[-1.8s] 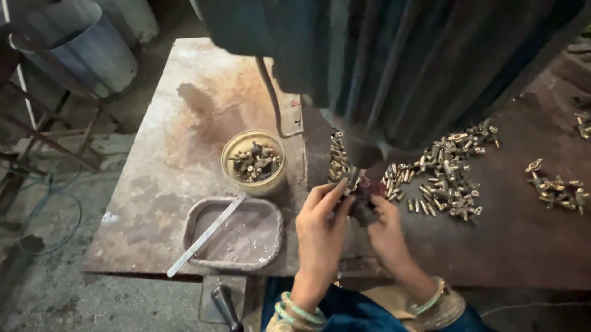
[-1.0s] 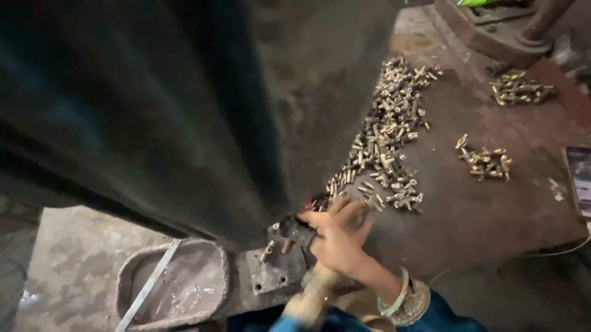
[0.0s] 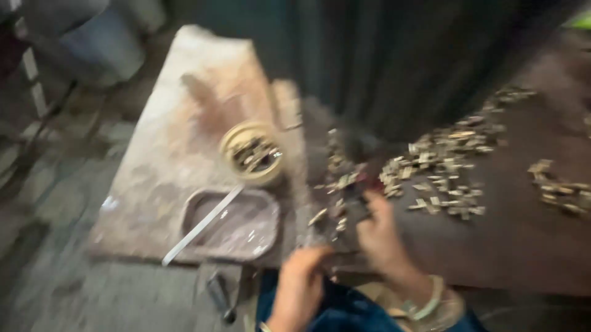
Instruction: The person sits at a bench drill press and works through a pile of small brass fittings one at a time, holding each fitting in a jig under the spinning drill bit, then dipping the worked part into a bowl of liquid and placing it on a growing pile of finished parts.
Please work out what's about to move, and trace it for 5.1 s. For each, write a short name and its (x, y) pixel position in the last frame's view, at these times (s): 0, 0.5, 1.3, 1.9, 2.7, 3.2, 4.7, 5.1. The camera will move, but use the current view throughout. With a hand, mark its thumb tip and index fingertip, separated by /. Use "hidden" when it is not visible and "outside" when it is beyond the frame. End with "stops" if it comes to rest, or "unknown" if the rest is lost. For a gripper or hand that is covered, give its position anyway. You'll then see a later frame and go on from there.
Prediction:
dark jig with red cloth: (356, 200) (363, 207) (357, 202) (356, 203) (357, 223) (337, 237) (348, 200) (340, 203)
small brass valve fitting: (342, 184) (351, 193) (343, 189) (341, 192) (341, 220) (237, 176) hidden hidden
small brass valve fitting: (319, 217) (319, 217) (319, 217) (311, 224) (313, 225) (314, 226) (326, 195) (323, 190)
small brass valve fitting: hidden hidden hidden hidden hidden hidden (352, 243) (318, 246)
left hand: (320, 270)/(330, 254) (252, 254)/(257, 244) (322, 255)/(320, 249) (312, 234)/(307, 218) (303, 246)/(310, 227) (236, 182)/(231, 165) (361, 256)/(350, 250) (391, 244)/(383, 238)
right hand: (364, 219)/(368, 193) (363, 228)/(354, 205) (365, 220)/(369, 193) (360, 225)/(351, 204) (366, 254)/(361, 236) (357, 258)/(332, 245) (347, 221)/(346, 204) (349, 221)/(353, 198)

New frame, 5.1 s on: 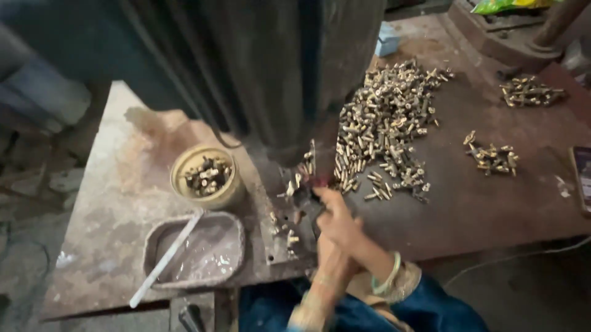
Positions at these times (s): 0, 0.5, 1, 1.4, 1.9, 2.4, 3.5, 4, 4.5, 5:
dark jig with red cloth: (308, 198) (332, 202) (326, 204) (323, 204) (327, 198) (324, 199) (329, 217) (303, 233) (316, 206) (315, 208)
small brass valve fitting: (292, 188) (315, 191) (314, 190) (310, 190) (313, 186) (310, 185) (314, 214) (197, 184) hidden hidden
small brass valve fitting: (275, 222) (275, 222) (275, 222) (275, 222) (275, 222) (265, 229) hidden (280, 231) (289, 187) (298, 201)
left hand: (361, 228)/(354, 223) (260, 270)/(264, 258) (220, 261)/(219, 253) (257, 282)/(254, 276) (287, 265)/(278, 261) (281, 234)/(271, 225) (268, 233)/(273, 217) (201, 200)/(188, 179) (285, 202)/(276, 186) (397, 207)/(403, 189)
right hand: (319, 214)/(319, 191) (336, 219)/(325, 199) (336, 224)/(337, 198) (332, 219)/(332, 193) (335, 215)/(335, 188) (334, 218)/(336, 191) (345, 238)/(338, 215) (322, 249)/(293, 234) (315, 214)/(308, 201) (323, 222)/(321, 198)

